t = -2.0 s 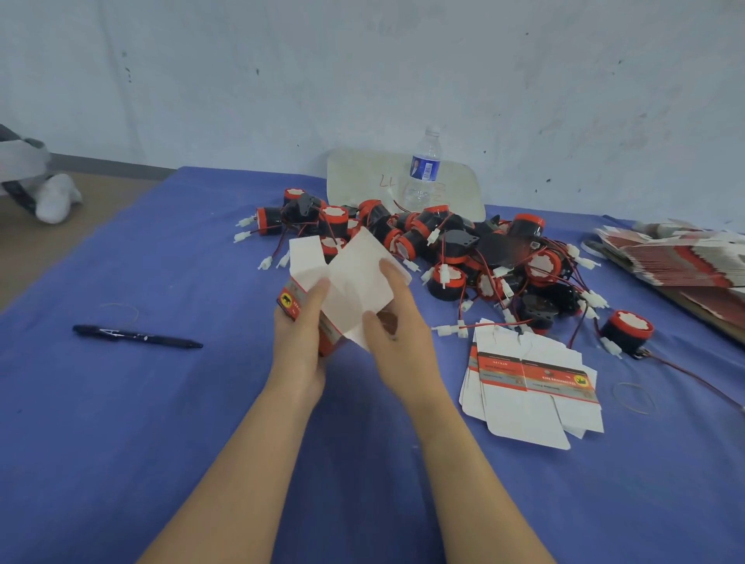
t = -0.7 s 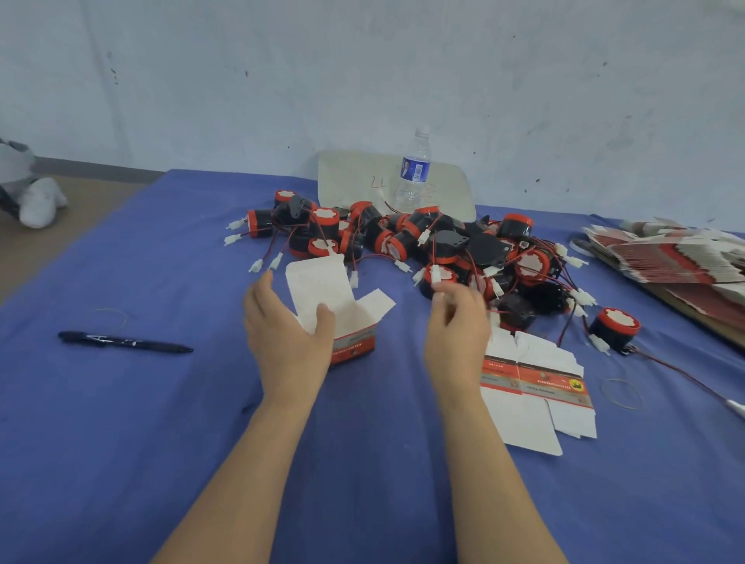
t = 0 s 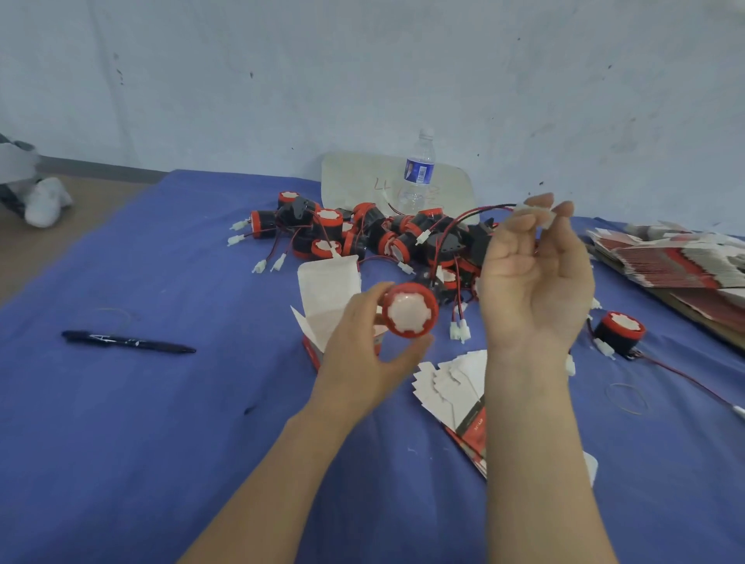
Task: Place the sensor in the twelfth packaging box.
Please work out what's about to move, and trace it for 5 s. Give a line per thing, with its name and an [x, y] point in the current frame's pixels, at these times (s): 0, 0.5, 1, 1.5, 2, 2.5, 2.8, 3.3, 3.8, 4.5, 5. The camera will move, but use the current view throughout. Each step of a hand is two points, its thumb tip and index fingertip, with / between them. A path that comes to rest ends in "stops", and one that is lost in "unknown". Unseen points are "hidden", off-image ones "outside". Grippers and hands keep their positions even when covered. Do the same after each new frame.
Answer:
red and white packaging box: [335, 329] [335, 329] [335, 334] [335, 335] [340, 341] stops
red and black wired sensor: [409, 310] [364, 275] [370, 281] [331, 331] stops
stack of flat red and white box blanks: [471, 419] [498, 422] stops
left hand: [434, 337]/[402, 279] [373, 295]/[339, 257] [349, 352]/[267, 281] [347, 358]/[331, 326] [330, 322]/[332, 318] [330, 321]/[325, 318] stops
right hand: [537, 215]/[554, 193] [353, 275]/[369, 244] [338, 286]/[378, 259] [341, 313]/[350, 315] [380, 291]/[374, 299] [360, 272]/[358, 301] [386, 276]/[395, 260] [385, 289]/[394, 289] [368, 311]/[370, 316] [377, 303]/[380, 298] [368, 318]/[355, 336]

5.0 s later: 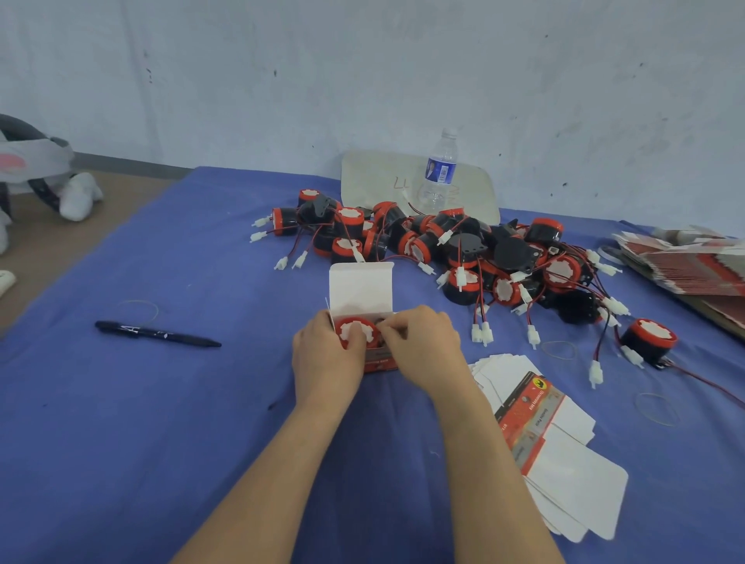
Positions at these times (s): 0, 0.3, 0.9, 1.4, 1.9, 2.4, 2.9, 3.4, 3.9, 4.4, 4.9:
left hand: [352, 321]/[343, 316] [354, 322]/[345, 316] [361, 309]/[364, 317] [339, 325]/[353, 307] [328, 319]/[363, 315] [355, 326]/[373, 319] [349, 342]/[368, 316] [349, 329]/[366, 307] [350, 337]/[344, 304] [342, 335]/[344, 315] [351, 332]/[361, 325]
right hand: [390, 318]/[376, 335] [384, 332]/[405, 301] [397, 314]/[400, 295] [384, 321]/[389, 305] [372, 341]/[368, 310] [384, 322]/[366, 311] [379, 327]/[373, 310] [375, 334]/[369, 311] [376, 334]/[370, 311] [356, 329]/[366, 307] [379, 323]/[405, 300]

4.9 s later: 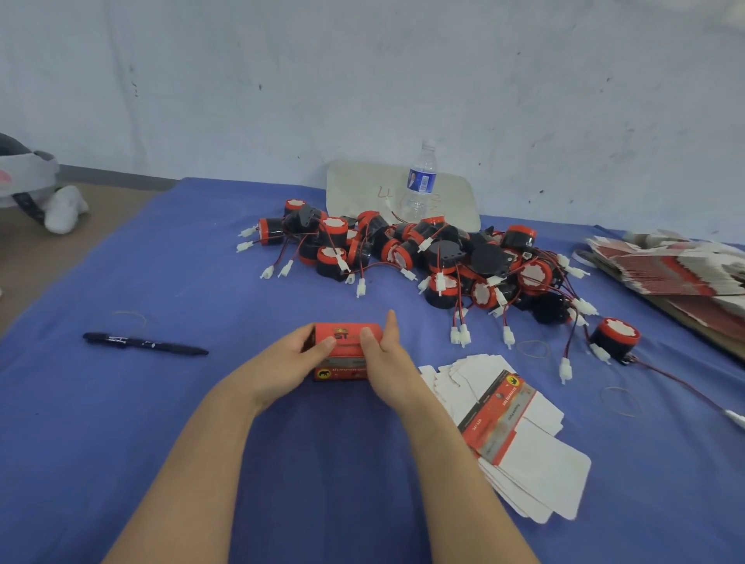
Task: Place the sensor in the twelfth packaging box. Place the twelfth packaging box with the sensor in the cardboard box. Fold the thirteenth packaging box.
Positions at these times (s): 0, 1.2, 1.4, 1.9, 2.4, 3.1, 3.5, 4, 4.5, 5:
red and white packaging box: [498, 419] [498, 419] [498, 419] [491, 420] [445, 275] [346, 296] [341, 302] [327, 310] [325, 311] [365, 314]
left hand: [336, 336]/[346, 330] outside [633, 313]/[635, 304] [445, 323]/[446, 324] [440, 287]/[397, 264] [352, 308]/[303, 277] [358, 313]/[288, 272] [349, 301]/[279, 274] [349, 301]/[283, 274] [399, 330]/[352, 268]
right hand: [363, 327]/[388, 305] outside [657, 380]/[643, 364] [513, 372]/[529, 391] [473, 268]/[470, 265] [380, 304]/[396, 285] [381, 302]/[396, 293] [373, 306]/[382, 315] [360, 322]/[356, 319] [404, 280]/[367, 279]

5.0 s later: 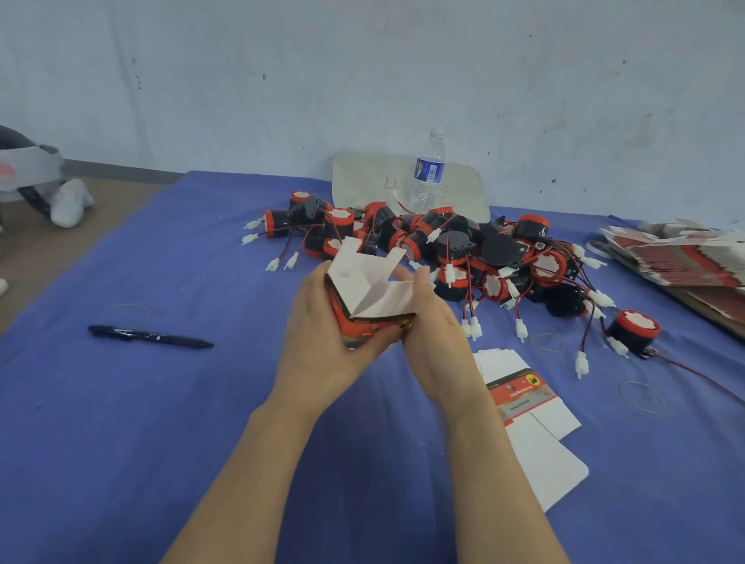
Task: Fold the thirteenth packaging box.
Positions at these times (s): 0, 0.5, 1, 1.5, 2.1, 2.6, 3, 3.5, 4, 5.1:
red and white packaging box: [370, 305] [370, 304] [370, 329] [364, 330] [372, 314] [359, 322] [370, 322] [360, 324] [368, 321] [348, 323]
left hand: [406, 322]/[357, 258] [394, 310]/[342, 240] [359, 284]/[352, 286] [342, 271]/[323, 309] [352, 267]/[360, 263] [359, 315]/[335, 285] [368, 320]/[342, 270] [349, 325]/[340, 293] [350, 325]/[346, 275] [332, 326]/[327, 295]
right hand: [411, 269]/[372, 269] [395, 269]/[410, 239] [389, 283]/[380, 288] [388, 286]/[365, 305] [376, 323]/[373, 287] [370, 322]/[377, 284] [381, 319]/[386, 284] [372, 326]/[377, 288] [376, 322]/[383, 289] [372, 328]/[369, 285]

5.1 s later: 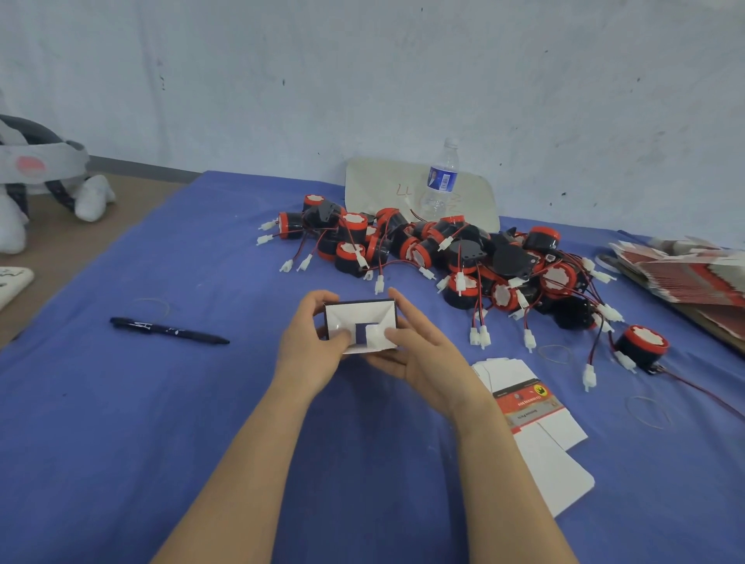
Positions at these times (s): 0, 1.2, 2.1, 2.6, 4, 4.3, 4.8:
red and white packaging box: [361, 326] [361, 316] [366, 325] [356, 298] [353, 330] [359, 335] [367, 351]
left hand: [346, 329]/[342, 298] [353, 308]/[328, 281] [346, 321]/[342, 293] [371, 294]/[315, 282] [322, 317]/[303, 316] [328, 276]/[339, 320] [348, 292]/[356, 296]
right hand: [385, 332]/[383, 290] [371, 318]/[384, 289] [375, 328]/[390, 291] [393, 299]/[398, 273] [366, 323]/[371, 316] [390, 295]/[382, 298] [394, 296]/[386, 304]

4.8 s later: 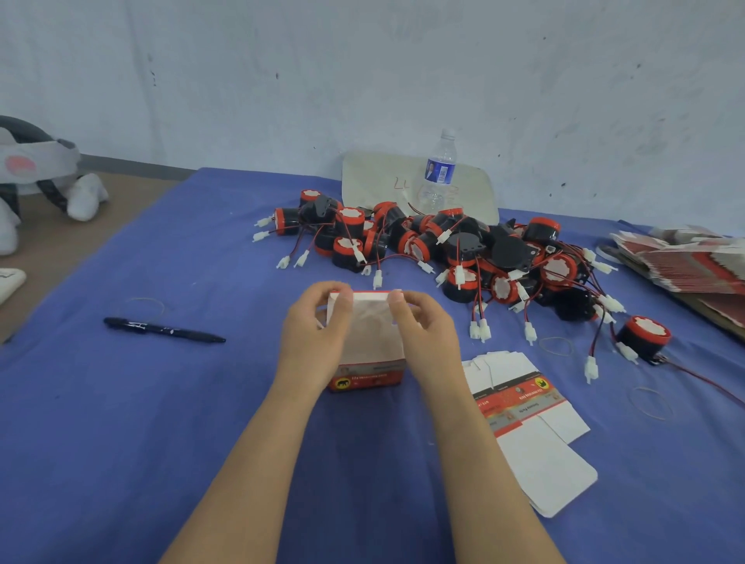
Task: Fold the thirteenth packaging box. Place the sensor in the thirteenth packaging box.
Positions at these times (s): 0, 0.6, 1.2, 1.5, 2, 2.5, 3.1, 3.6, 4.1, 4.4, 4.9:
red and white packaging box: [365, 347] [362, 328] [387, 330] [376, 321] [367, 320] [371, 325] [303, 285] [378, 323] [381, 338] stops
red and black wired sensor: [464, 245] [464, 245] [464, 245] [464, 245] [462, 248] [409, 294] [397, 294] [477, 239] [389, 325] [391, 321] [386, 326]
left hand: [345, 287]/[353, 291] [353, 304]/[344, 300] [403, 364]/[392, 318] [396, 347]/[374, 317] [360, 343]/[332, 325] [385, 330]/[343, 302] [323, 292]/[288, 289] [401, 344]/[356, 318] [401, 361]/[381, 324] [403, 357]/[382, 323] [397, 363]/[381, 329]
right hand: [391, 291]/[384, 299] [371, 314]/[366, 284] [402, 296]/[387, 276] [405, 287]/[391, 285] [463, 299]/[444, 299] [478, 316]/[484, 311] [389, 307]/[413, 270] [455, 240]/[515, 218] [408, 288]/[392, 287] [374, 319]/[384, 304] [377, 334]/[384, 306]

